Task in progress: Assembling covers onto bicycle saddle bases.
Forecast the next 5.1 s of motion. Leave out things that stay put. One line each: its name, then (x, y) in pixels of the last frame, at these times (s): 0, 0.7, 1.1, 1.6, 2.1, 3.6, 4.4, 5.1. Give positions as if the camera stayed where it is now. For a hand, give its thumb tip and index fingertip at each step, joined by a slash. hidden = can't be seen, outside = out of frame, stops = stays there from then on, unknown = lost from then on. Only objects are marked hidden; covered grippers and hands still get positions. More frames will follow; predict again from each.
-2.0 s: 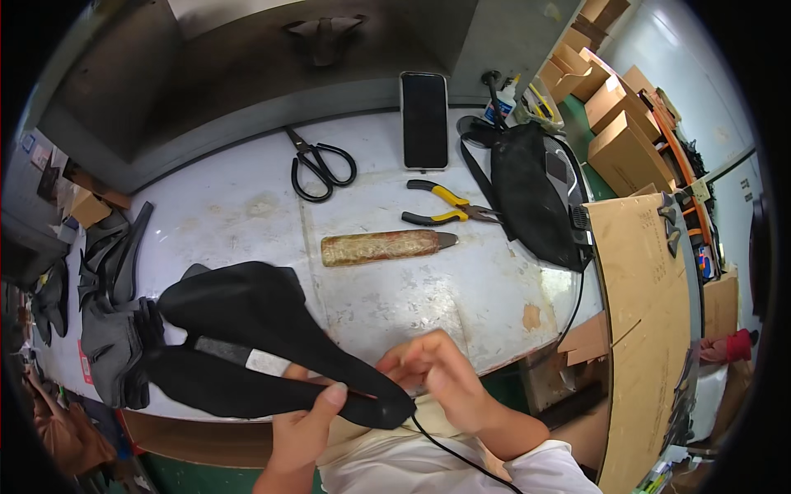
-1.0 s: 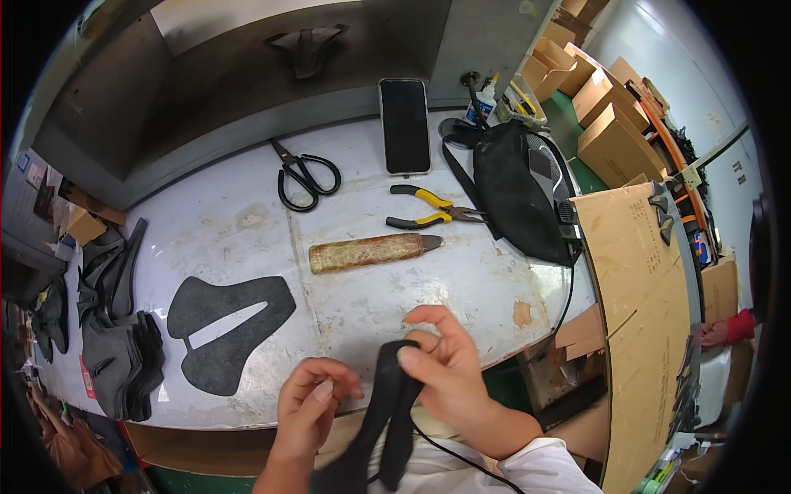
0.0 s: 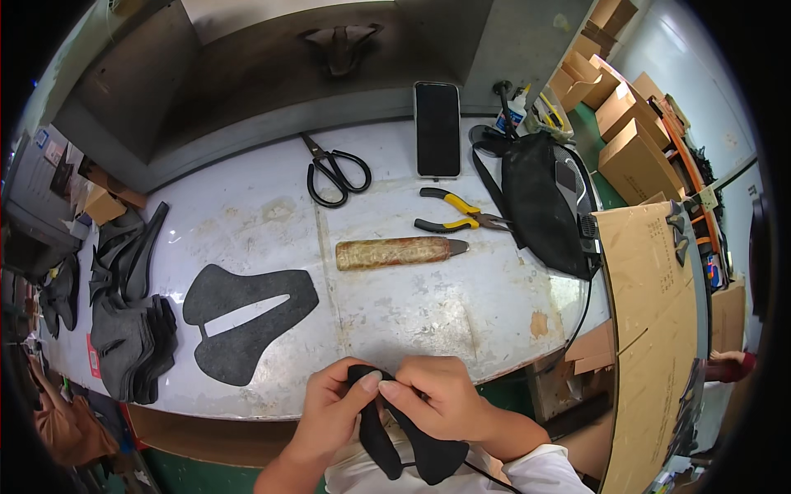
black saddle with loose-edged cover: (408, 430) (336, 254) (232, 75) stops
black saddle with loose-edged cover: (340, 47) (340, 47) (340, 47) (334, 96) (371, 433) (396, 442) (369, 434) (353, 435)
left hand: (368, 376)/(375, 375) (327, 221)/(301, 192) (322, 101)/(311, 80) (326, 116)/(288, 107) (385, 427)/(375, 410) (356, 398)/(357, 384) (334, 388)/(334, 379) (270, 377)/(273, 361)
right hand: (389, 383)/(404, 387) (506, 340)/(478, 344) (495, 365)/(478, 363) (485, 365)/(475, 358) (388, 400)/(399, 388) (377, 404)/(395, 420) (385, 455)/(410, 450) (404, 450)/(426, 450)

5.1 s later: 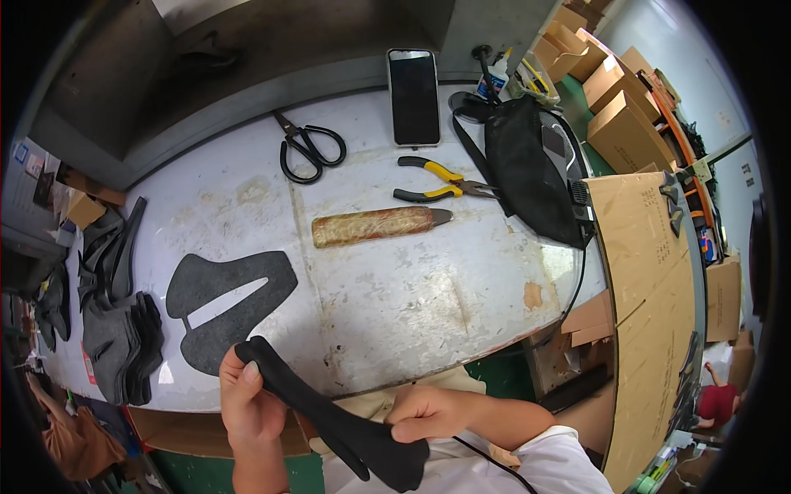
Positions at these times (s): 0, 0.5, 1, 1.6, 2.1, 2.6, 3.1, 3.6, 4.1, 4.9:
black saddle with loose-edged cover: (340, 422) (356, 415) (346, 440) (351, 428) (304, 379) (325, 376) (297, 368) (314, 395) (319, 424) (344, 416)
left hand: (251, 365)/(254, 348) (325, 391)/(332, 381) (344, 389)/(342, 393) (376, 413)/(376, 416) (364, 403)/(328, 364) (374, 411)/(374, 374) (373, 413)/(370, 414) (327, 398)/(318, 358) (345, 446)/(351, 427) (349, 400)/(364, 383)
right hand: (396, 436)/(421, 434) (361, 401)/(358, 381) (377, 403)/(360, 392) (381, 380)/(371, 363) (364, 403)/(335, 354) (381, 397)/(355, 356) (375, 366)/(350, 340) (371, 400)/(372, 356) (377, 401)/(396, 415) (386, 358)/(391, 378)

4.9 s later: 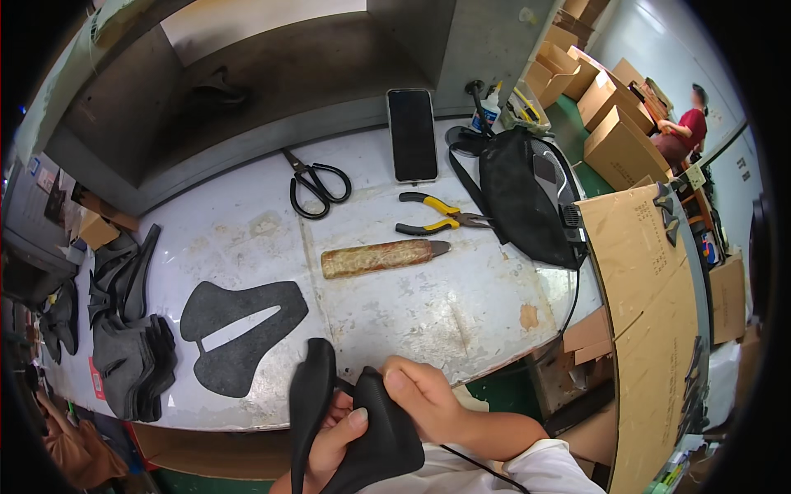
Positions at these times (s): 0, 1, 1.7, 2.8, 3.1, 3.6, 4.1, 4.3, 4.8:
black saddle with loose-edged cover: (352, 426) (370, 420) (399, 383) (379, 443) (382, 434) (380, 422) (386, 398) (388, 390) (385, 373)
left hand: (356, 415)/(370, 401) (326, 400)/(353, 377) (372, 405)/(357, 402) (350, 407)/(359, 411) (332, 402)/(348, 420) (347, 403)/(354, 417) (342, 387)/(371, 387) (350, 389)/(386, 388) (415, 417)/(399, 381)
right hand: (390, 376)/(395, 395) (433, 361)/(421, 380) (382, 428)/(383, 369) (384, 430)/(361, 383) (385, 417)/(367, 365) (385, 418)/(375, 351) (394, 392)/(401, 322) (395, 381)/(408, 313) (399, 353)/(401, 301)

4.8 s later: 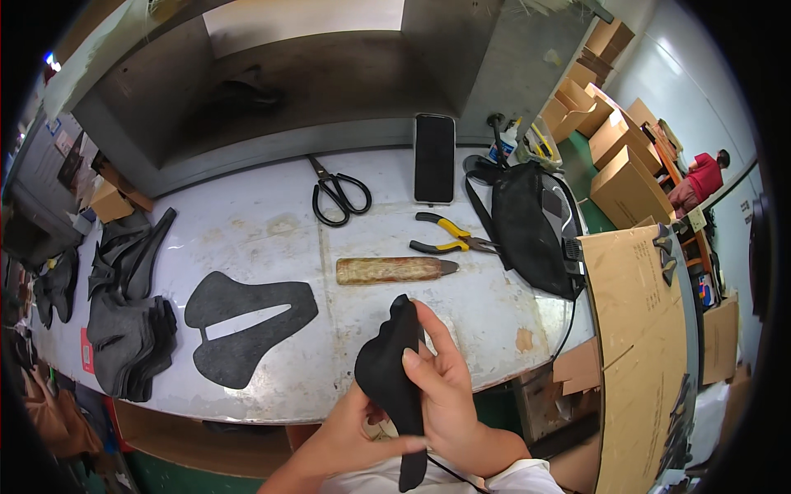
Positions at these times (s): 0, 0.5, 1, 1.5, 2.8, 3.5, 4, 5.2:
black saddle with loose-edged cover: (393, 377) (425, 381) (287, 324) (216, 440) hidden hidden hidden hidden
bare black saddle base: hidden hidden hidden hidden (682, 396) (564, 346) (383, 374) (335, 352)
flat black saddle cover: (246, 324) (246, 324) (246, 324) (246, 324) (246, 324) (246, 324) (246, 324) (336, 432)
left hand: (417, 421)/(404, 386) (349, 387)/(371, 401) (281, 390)/(332, 401) (333, 375)/(351, 390) (332, 344)/(343, 351) (372, 355)/(386, 351) (325, 367)/(311, 364) (350, 493)/(364, 464)
right hand: (410, 357)/(414, 311) (529, 322)/(464, 332) (363, 437)/(357, 393) (334, 475)/(316, 450) (680, 413)/(674, 413) (615, 364)/(606, 379) (475, 372)/(476, 333) (405, 477)/(397, 467)

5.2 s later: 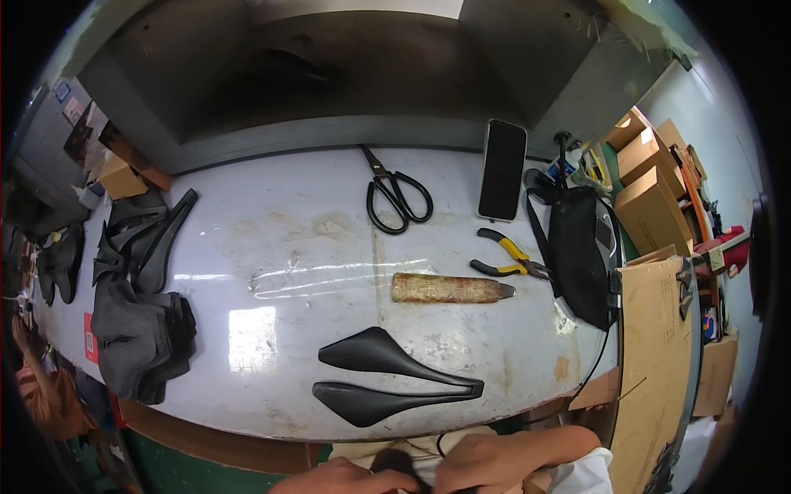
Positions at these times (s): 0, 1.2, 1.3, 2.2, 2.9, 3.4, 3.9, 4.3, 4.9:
bare black saddle base: (386, 379) (398, 390) (397, 389) (393, 410) (466, 441) (505, 459) (531, 436) (553, 437) (552, 439)
flat black saddle cover: (393, 469) (378, 383) (378, 381) (397, 399) (417, 428) (435, 462) (482, 450) (557, 435) (538, 454)
left hand: outside/(412, 493) (347, 419)/(317, 347) (348, 420)/(316, 348) (325, 401)/(330, 382) outside (358, 437)/(356, 426) (401, 442)/(408, 439) (423, 450)/(429, 447) (428, 461)/(428, 456)
right hand: outside (478, 397)/(488, 399) (477, 397)/(487, 400) (495, 394)/(476, 394) (478, 453)/(491, 430) (535, 463)/(532, 458) (484, 445)/(472, 418) (473, 444)/(488, 423) (454, 463)/(466, 453)

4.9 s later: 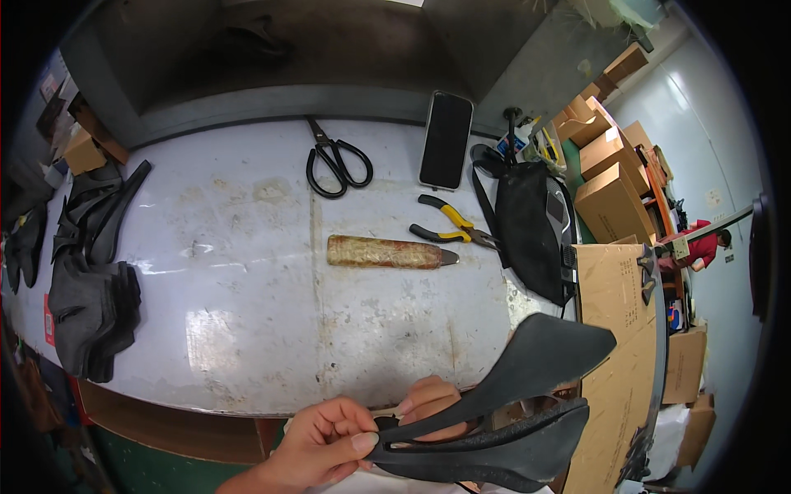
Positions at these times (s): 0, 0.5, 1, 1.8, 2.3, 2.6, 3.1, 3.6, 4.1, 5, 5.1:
bare black saddle base: (507, 410) (517, 405) (499, 386) (482, 379) (425, 390) (417, 384) (430, 384) (438, 389) (441, 395) (410, 442) (396, 445)
flat black saddle cover: (494, 430) (505, 426) (499, 403) (479, 387) (422, 397) (435, 384) (439, 378) (447, 383) (456, 383) (426, 445) (407, 457)
left hand: (369, 435)/(370, 429) (380, 446)/(372, 441) (383, 449)/(405, 420) (367, 447)/(382, 422) (382, 397)/(349, 326) (374, 379)/(334, 319) (391, 384)/(362, 327) (383, 387)/(351, 335) (384, 412)/(339, 350) (373, 456)/(376, 385) (382, 446)/(388, 380)
right hand: (400, 439)/(411, 427) (413, 448)/(413, 440) (410, 438)/(410, 427) (406, 431)/(401, 397) (419, 413)/(409, 405) (413, 435)/(401, 416) (415, 437)/(405, 404) (404, 429)/(394, 397) (384, 395)/(377, 364) (419, 437)/(429, 422) (410, 448)/(418, 435)

